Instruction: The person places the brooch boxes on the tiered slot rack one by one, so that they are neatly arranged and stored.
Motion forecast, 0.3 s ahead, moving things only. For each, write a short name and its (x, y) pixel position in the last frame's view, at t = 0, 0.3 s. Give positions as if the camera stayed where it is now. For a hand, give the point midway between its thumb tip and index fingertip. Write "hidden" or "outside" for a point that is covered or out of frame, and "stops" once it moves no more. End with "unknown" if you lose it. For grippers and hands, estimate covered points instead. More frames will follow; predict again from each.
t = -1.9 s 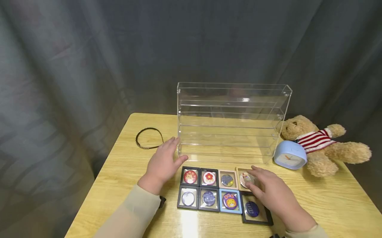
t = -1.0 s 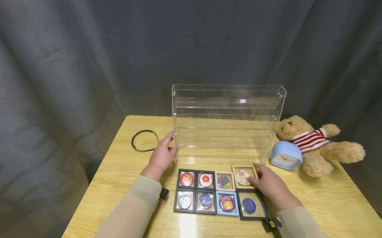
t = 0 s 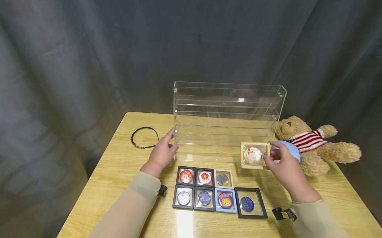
yellow brooch box with white brooch: (255, 155) (271, 122)
right hand: (272, 149) (288, 119)

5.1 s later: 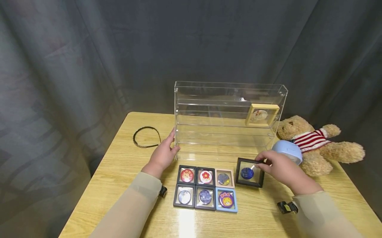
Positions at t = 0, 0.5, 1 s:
large black brooch box with dark blue brooch: (250, 173) (248, 138) (245, 107)
right hand: (260, 166) (259, 133) (257, 102)

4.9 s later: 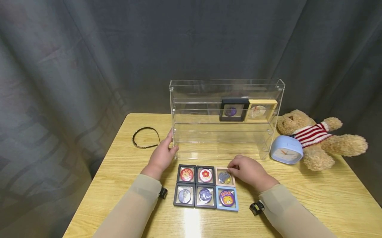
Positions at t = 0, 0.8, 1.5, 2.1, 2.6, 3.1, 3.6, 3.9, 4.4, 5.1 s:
pale pink brooch box: (225, 177) (229, 167) (250, 133) (258, 124) (256, 130) (255, 132) stops
right hand: (231, 172) (236, 161) (260, 128) (270, 120) (266, 128) (266, 130) (265, 132) (253, 142) (229, 179) (231, 188)

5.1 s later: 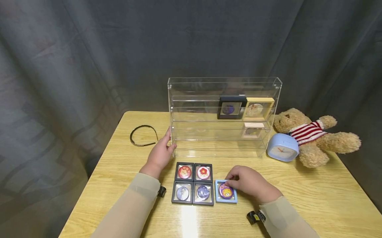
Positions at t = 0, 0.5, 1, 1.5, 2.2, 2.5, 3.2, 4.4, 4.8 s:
light blue brooch box with purple brooch: (226, 191) (233, 162) (238, 128) (237, 120) (236, 129) stops
right hand: (228, 185) (240, 156) (248, 123) (246, 115) (243, 125) (245, 127) (245, 130) (209, 167) (208, 172)

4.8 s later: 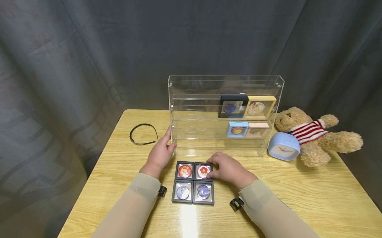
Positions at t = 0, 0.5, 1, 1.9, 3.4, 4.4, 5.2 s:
black brooch box with red flower on white brooch: (204, 171) (204, 171) (206, 172) (213, 131) (219, 130) stops
right hand: (209, 171) (209, 173) (211, 169) (221, 127) (228, 126) (213, 171) (211, 197)

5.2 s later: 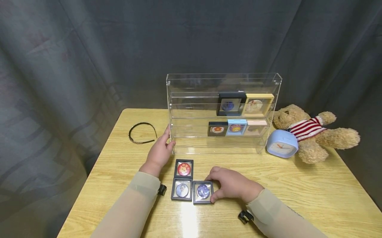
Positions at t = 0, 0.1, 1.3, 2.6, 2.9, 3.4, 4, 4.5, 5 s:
small black brooch box with blue patterned brooch: (204, 192) (203, 192) (233, 152) (251, 143) (250, 146) stops
right hand: (210, 194) (210, 193) (241, 149) (261, 142) (261, 142) (256, 142) (216, 152) (194, 165) (191, 170)

